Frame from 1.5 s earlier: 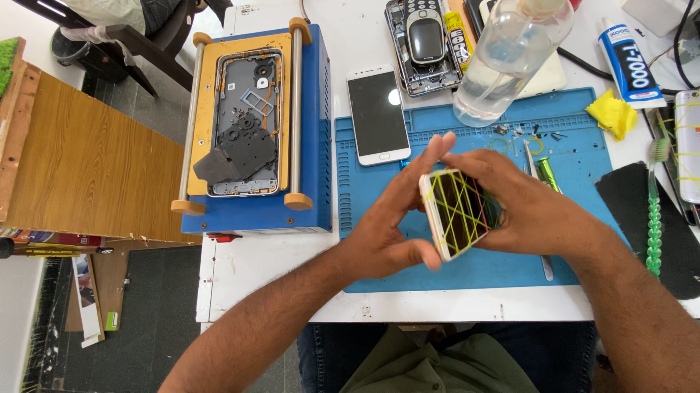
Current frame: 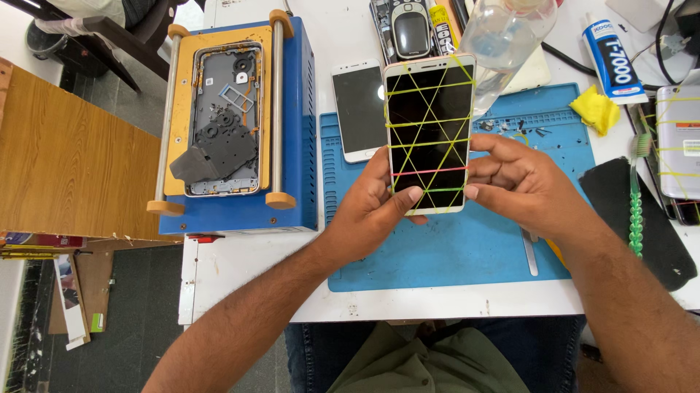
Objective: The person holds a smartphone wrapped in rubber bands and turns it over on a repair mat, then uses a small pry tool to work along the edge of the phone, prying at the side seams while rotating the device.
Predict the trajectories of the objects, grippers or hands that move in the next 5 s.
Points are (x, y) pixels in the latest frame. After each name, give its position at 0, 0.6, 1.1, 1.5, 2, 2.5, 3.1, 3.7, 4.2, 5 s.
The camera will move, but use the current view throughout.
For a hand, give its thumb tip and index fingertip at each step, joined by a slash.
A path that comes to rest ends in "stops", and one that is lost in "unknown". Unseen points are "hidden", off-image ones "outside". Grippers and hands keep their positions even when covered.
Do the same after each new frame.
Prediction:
rose-gold smartphone wrapped in rubber bands: (429, 134) (427, 137) (435, 149) (440, 182) (437, 205) (441, 207) (446, 183) outside outside outside
silver smartphone with stickers and rubber bands: (681, 142) (681, 142) (681, 142) (681, 142) (681, 142) (681, 142) (681, 142) hidden hidden outside
left hand: (417, 189)/(419, 145) (413, 188)/(416, 152) (414, 198)/(423, 161) (407, 189)/(425, 160) (438, 236)/(429, 163) (436, 252)/(427, 162) (411, 204)/(447, 184) (451, 254)/(460, 229) (448, 245)/(457, 226) (450, 237)/(460, 228)
right hand: (471, 192)/(457, 147) (471, 170)/(467, 123) (497, 149)/(483, 131) (479, 196)/(464, 143) (460, 221)/(454, 156) (461, 230)/(454, 157) (475, 143)/(479, 131) outside (616, 131)/outside (683, 110)/outside

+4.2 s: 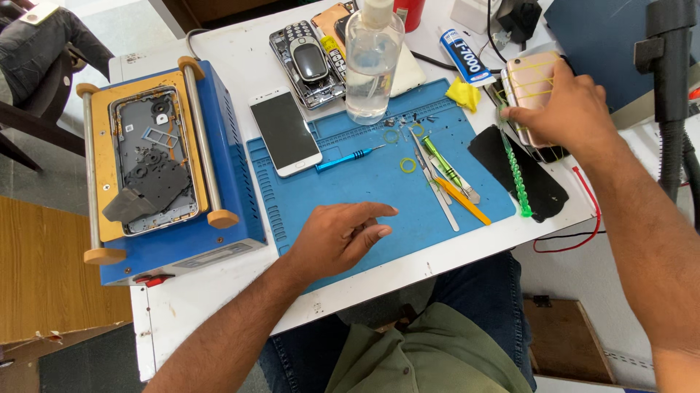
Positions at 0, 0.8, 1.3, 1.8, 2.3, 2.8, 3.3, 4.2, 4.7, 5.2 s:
rose-gold smartphone wrapped in rubber bands: (540, 96) (554, 85) (533, 85) (531, 92) stops
clear plastic bottle: (373, 61) (373, 61) (373, 61) (373, 61) (373, 61) (373, 61) (373, 61) (381, 54) (309, 48) (241, 42)
left hand: (388, 231)/(392, 213) (388, 224)/(395, 214) (391, 225)/(398, 218) (412, 273)/(417, 266) (413, 277)/(412, 277) (407, 275)/(402, 278) (409, 271)/(406, 270) (417, 255)/(420, 245) (427, 257)/(427, 247) (433, 256)/(432, 246)
right hand: (489, 111)/(552, 49) (524, 86)/(554, 44) (498, 106)/(534, 33) (416, 230)/(408, 206) (395, 237)/(395, 240) (390, 231)/(386, 236) (422, 204)/(423, 207) (363, 54)/outside unknown

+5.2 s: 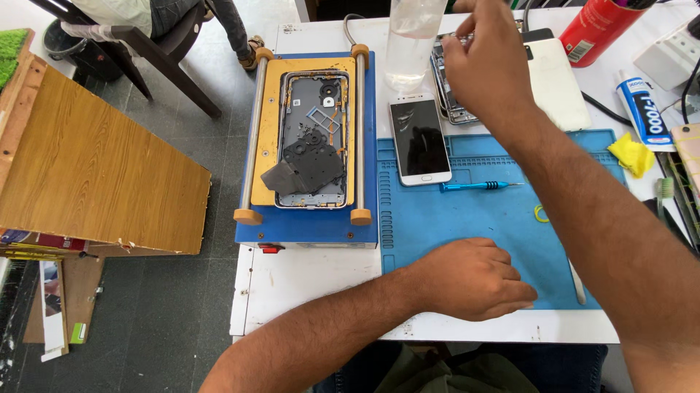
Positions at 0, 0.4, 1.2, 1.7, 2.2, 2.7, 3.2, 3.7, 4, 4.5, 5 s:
white and gold Vivo smartphone: (420, 140) (420, 140) (420, 140) (420, 140) (420, 140) (420, 140) (420, 140) (416, 132) (420, 120) (479, 195) (441, 307)
left hand: (522, 309)/(523, 298) (518, 306)/(521, 298) (525, 290)/(525, 279) (514, 249)/(521, 235) (424, 302)/(407, 252) (412, 296)/(396, 251) (432, 304)/(426, 269) (439, 304)/(433, 276) (437, 308)/(434, 280) (431, 303)/(427, 280) (424, 314)/(422, 286)
right hand: (415, 10)/outside (401, 119)/(369, 87) (561, 307)/(554, 309) (523, 280)/(530, 289) (489, 283)/(500, 289) (478, 290)/(488, 290) (500, 286)/(511, 288) (381, 161)/(417, 136) (394, 148)/(423, 104) (502, 199)/(477, 183) (467, 326)/(447, 295)

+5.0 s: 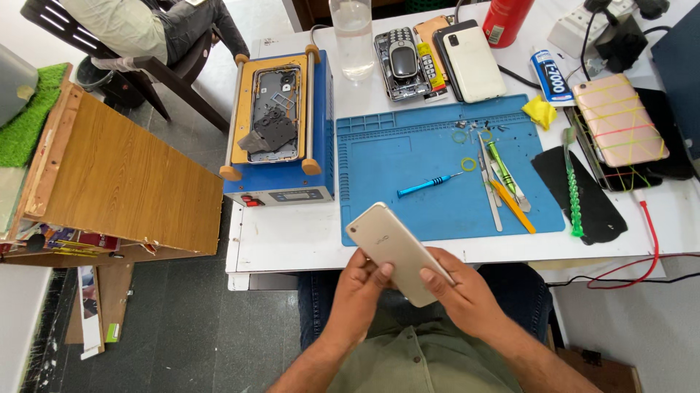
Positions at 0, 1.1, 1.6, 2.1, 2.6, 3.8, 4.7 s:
white and gold Vivo smartphone: (400, 254) (412, 175) (427, 165) (433, 166) (437, 169) (432, 153) (436, 178)
left hand: (391, 265)/(391, 245) (406, 161)/(418, 140) (431, 177)/(427, 125) (438, 185)/(428, 124) (447, 195)/(425, 124) (415, 151)/(428, 124) (420, 161)/(429, 128)
right hand: (426, 271)/(414, 251) (460, 199)/(467, 174) (423, 224)/(435, 182) (433, 232)/(447, 189) (443, 240)/(453, 195) (440, 200)/(465, 126) (455, 221)/(466, 147)

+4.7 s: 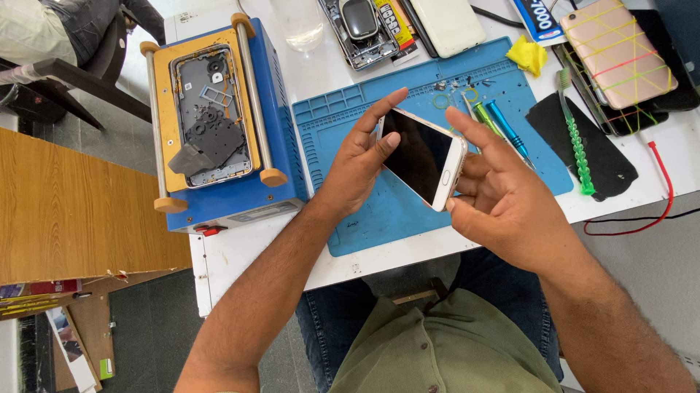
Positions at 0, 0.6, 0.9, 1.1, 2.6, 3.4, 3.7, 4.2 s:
white and gold Vivo smartphone: (422, 157) (395, 126) (399, 121) (401, 124) (408, 117) (419, 121) (423, 122) (425, 123)
left hand: (398, 136)/(400, 95) (388, 127)/(361, 93) (406, 140)/(374, 91) (409, 144)/(376, 92) (436, 171)/(381, 74) (437, 184)/(400, 84) (438, 186)/(404, 82) (440, 188)/(405, 87)
right hand: (452, 204)/(451, 114) (426, 192)/(418, 125) (424, 191)/(417, 130) (425, 193)/(416, 135) (434, 186)/(435, 155) (439, 199)/(433, 141) stops

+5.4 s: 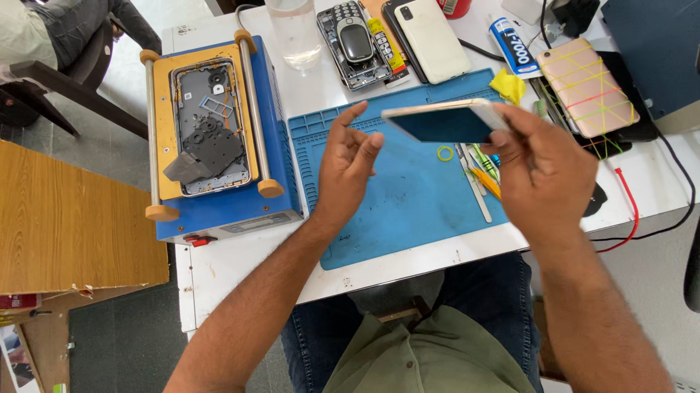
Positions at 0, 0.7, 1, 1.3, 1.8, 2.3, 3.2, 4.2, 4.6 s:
white and gold Vivo smartphone: (446, 121) (371, 165) (381, 172) (382, 171) (414, 188) (417, 193) (418, 195) (416, 196) (412, 188)
orange curved-tip tweezers: (488, 184) (491, 190) (497, 188) (514, 182) (505, 210) (508, 184) (495, 184) (489, 190) (471, 183)
left hand: (380, 139)/(362, 109) (385, 165)/(400, 140) (382, 184)/(406, 148) (349, 181)/(406, 146) (374, 209)/(436, 174) (375, 212)/(440, 178) (379, 213)/(440, 179) (380, 217)/(441, 180) (373, 206)/(436, 174)
right hand: (491, 132)/(494, 110) (492, 182)/(495, 173) (493, 190)/(498, 184) (512, 183)/(513, 178) (506, 214)/(494, 207) (479, 196)/(494, 179) (469, 194)/(480, 185) (460, 196)/(471, 190) (453, 194)/(462, 176)

